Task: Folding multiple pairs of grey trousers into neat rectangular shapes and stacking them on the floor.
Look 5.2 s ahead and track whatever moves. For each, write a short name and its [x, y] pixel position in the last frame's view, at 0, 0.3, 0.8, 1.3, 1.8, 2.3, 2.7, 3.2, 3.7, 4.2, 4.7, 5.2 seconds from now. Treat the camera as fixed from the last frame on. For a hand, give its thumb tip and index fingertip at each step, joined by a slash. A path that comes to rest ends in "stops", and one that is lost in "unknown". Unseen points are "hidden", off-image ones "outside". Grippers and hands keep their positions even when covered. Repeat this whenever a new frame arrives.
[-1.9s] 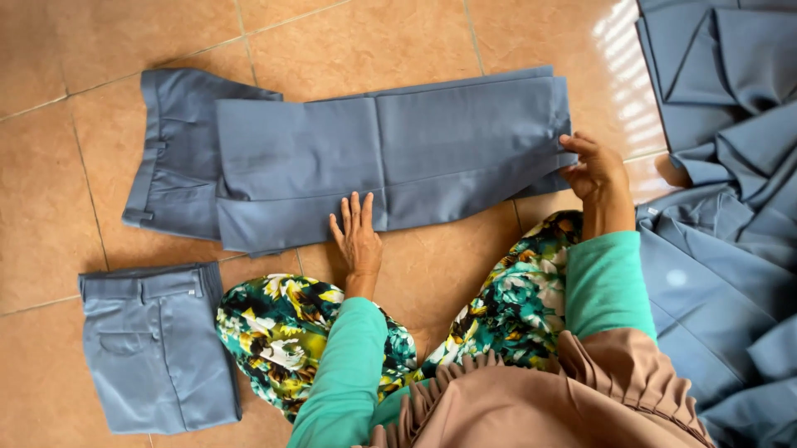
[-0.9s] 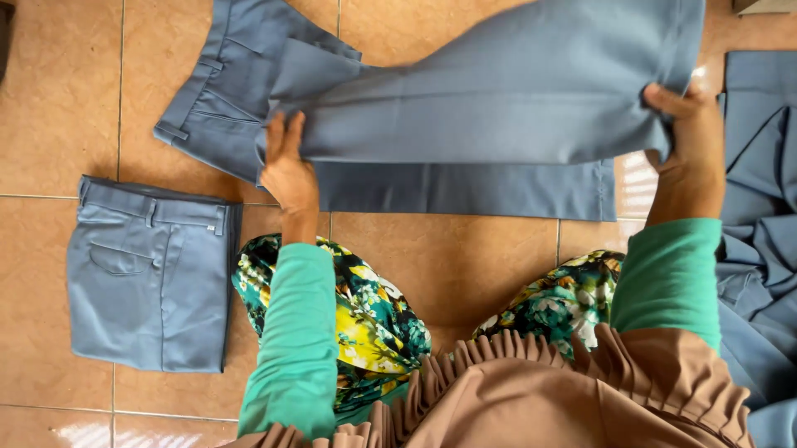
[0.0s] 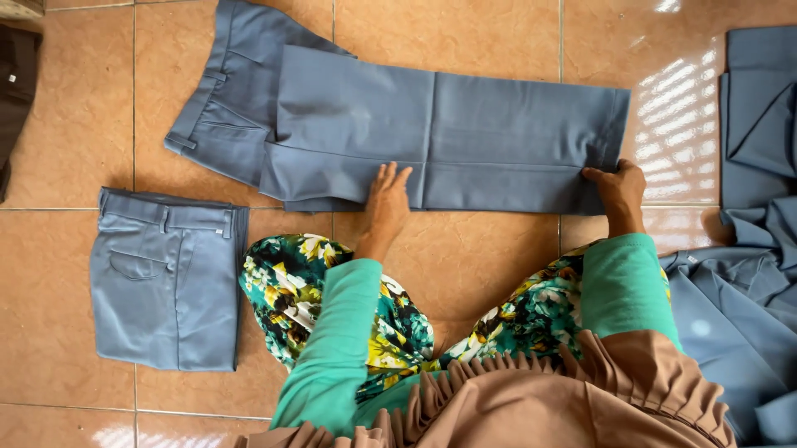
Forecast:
grey-blue trousers: [392, 134] [433, 136] [428, 124] [400, 135] [398, 144] [439, 164] [431, 167] [456, 162] [455, 161] [440, 168] [351, 194] [418, 157]
left hand: [401, 195]/[409, 169] [493, 212]/[493, 191] [493, 166]/[502, 161] [403, 181]/[392, 164] [390, 205]/[390, 185] [489, 277]/[483, 245] [495, 285]/[493, 283] [379, 217]/[359, 210] [368, 194]/[359, 181] [381, 221]/[359, 215] [318, 223]/[319, 206] [451, 238]/[451, 270]
right hand: [586, 170]/[607, 168] [735, 137]/[743, 129] [619, 101]/[642, 77] [552, 180]/[569, 163] [553, 194]/[560, 177] [505, 170]/[510, 130] [410, 247]/[426, 209] [454, 250]/[462, 212] [445, 258]/[460, 222] [445, 271]/[456, 217] [423, 271]/[418, 252] [457, 237]/[466, 227]

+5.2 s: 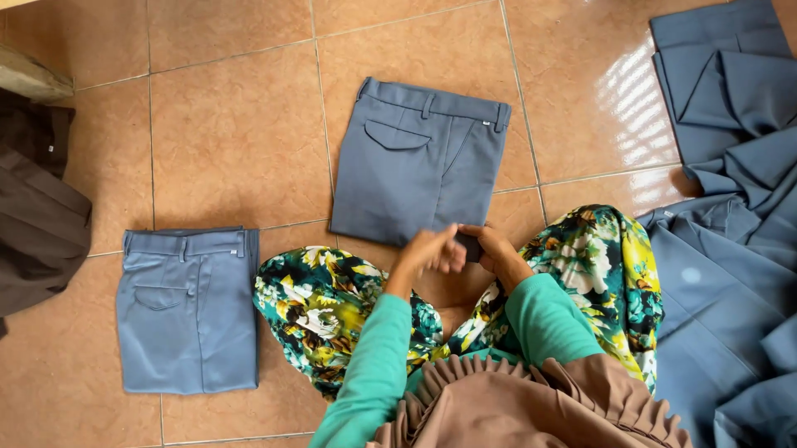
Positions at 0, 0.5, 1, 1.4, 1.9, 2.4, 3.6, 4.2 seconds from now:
grey-blue trousers: [420, 164] [425, 180] [386, 209] [159, 308] [217, 325] [207, 309] stops
left hand: [453, 220]/[456, 251] [434, 231]/[421, 228] [332, 259]/[330, 248] [123, 401]/[123, 396] [226, 393]/[219, 407] [232, 369]/[187, 382] [304, 229]/[270, 217] [444, 202]/[426, 176]
right hand: [460, 227]/[467, 220] [475, 205]/[479, 208] [456, 149]/[456, 152] [196, 225]/[198, 205] [256, 270]/[272, 246] [232, 292]/[208, 273] [316, 222]/[312, 190] [449, 194]/[462, 164]

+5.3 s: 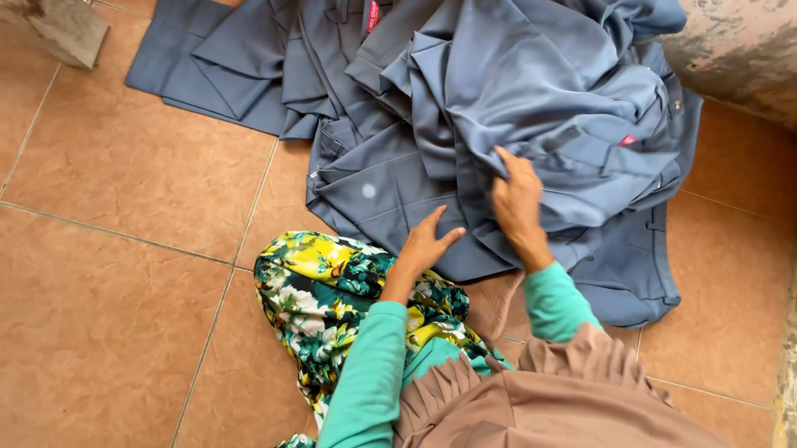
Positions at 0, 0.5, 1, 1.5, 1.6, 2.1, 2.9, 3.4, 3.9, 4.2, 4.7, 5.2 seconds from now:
grey-blue trousers: [536, 81] [454, 125] [471, 122] [449, 133] [447, 137] [420, 153] [413, 180] [329, 250] [287, 319] [280, 333] [233, 418] [229, 420]
left hand: [461, 231]/[442, 206] [330, 208]/[313, 200] [392, 232]/[366, 195] [313, 269]/[308, 255] [326, 263]/[325, 263] [307, 282]/[309, 273] [305, 298]/[289, 307] outside outside outside outside outside/[249, 444]
right hand: [501, 178]/[493, 150] [380, 157]/[360, 133] [473, 229]/[444, 212] [363, 164]/[354, 157] [343, 180]/[336, 173] [282, 196]/[264, 177] [334, 313]/[308, 301] [320, 337]/[293, 346] [261, 445]/outside [289, 406]/[284, 409] [296, 390]/[289, 391] [314, 360]/[307, 362]

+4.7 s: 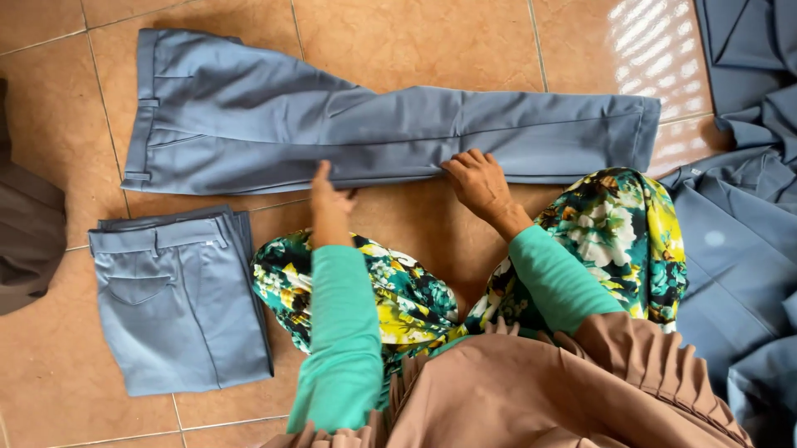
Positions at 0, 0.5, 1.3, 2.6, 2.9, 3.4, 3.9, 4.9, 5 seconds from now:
grey-blue trousers: [386, 131] [391, 128] [385, 131] [374, 114] [372, 111] [413, 106] [484, 102] [383, 114] [388, 111]
left hand: [320, 157]/[325, 171] [356, 145]/[367, 157] [359, 152]/[377, 148] [317, 161]/[328, 176] [347, 175]/[347, 189] [445, 160]/[442, 133] [553, 186]/[563, 156] [373, 169]/[359, 144] [378, 173]/[375, 147]
right hand: [449, 175]/[445, 168] [478, 176]/[476, 171] [461, 191]/[461, 161] [614, 161]/[589, 147] [603, 125]/[628, 118] [651, 114]/[654, 90] outside [533, 146]/[555, 123] [535, 144]/[552, 124]

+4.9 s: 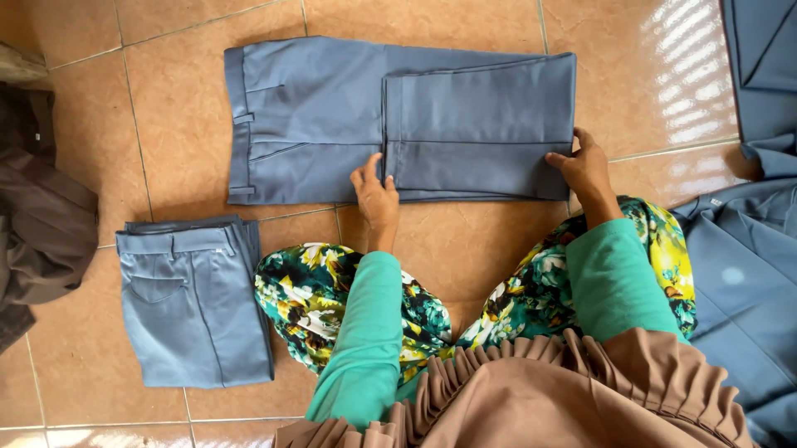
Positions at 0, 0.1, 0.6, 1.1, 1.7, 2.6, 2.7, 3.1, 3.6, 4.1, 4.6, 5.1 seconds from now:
grey-blue trousers: [401, 124] [406, 122] [477, 136] [441, 155] [430, 147] [358, 176] [384, 151] [431, 152] [456, 153] [458, 144] [463, 141] [450, 147]
left hand: [390, 178]/[377, 154] [396, 182]/[393, 156] [484, 230]/[483, 191] [519, 237]/[519, 237] [383, 192]/[347, 187] [352, 149]/[334, 152] [358, 132]/[352, 99] [357, 209]/[338, 197] [375, 158]/[371, 168] [359, 114]/[364, 116] [393, 201]/[388, 202] [376, 218]/[378, 226]
right hand: [551, 155]/[575, 132] [553, 153]/[571, 133] [595, 121]/[591, 83] [443, 192]/[453, 154] [455, 213]/[457, 165] [464, 222]/[456, 200] [462, 213]/[465, 190] [486, 207]/[499, 183] [525, 191]/[540, 173] [528, 192]/[539, 177] [534, 177]/[543, 173] [520, 198]/[536, 196]

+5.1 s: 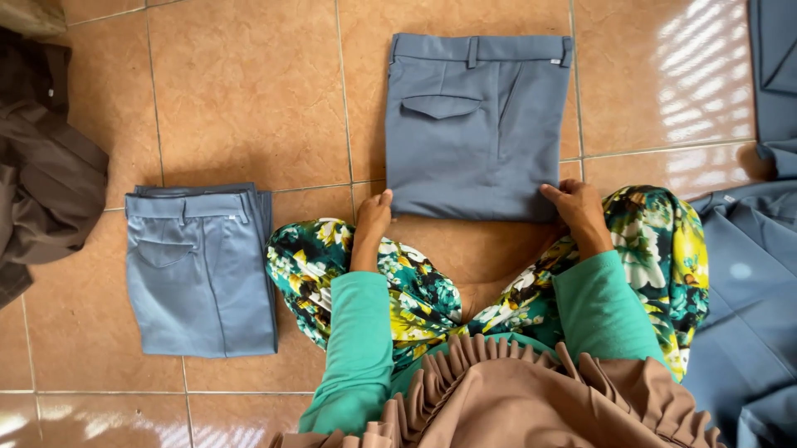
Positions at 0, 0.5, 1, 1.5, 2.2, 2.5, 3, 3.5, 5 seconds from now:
grey-blue trousers: [476, 128] [475, 133] [467, 170] [277, 222] [206, 307] [209, 300] [180, 314] stops
left hand: [390, 191]/[390, 201] [467, 213]/[469, 227] [446, 218]/[434, 220] [213, 288]/[200, 271] [212, 378]/[191, 394] [226, 369]/[207, 384] [223, 301]/[187, 296] [242, 263]/[208, 261] [693, 210]/[702, 172]
right hand: [539, 189]/[554, 189] [516, 205]/[525, 205] [558, 162]/[556, 170] [338, 121]/[330, 100] [261, 258]/[267, 227] [263, 253]/[270, 223] [244, 281]/[208, 261] [262, 260]/[230, 239] [694, 212]/[754, 192]

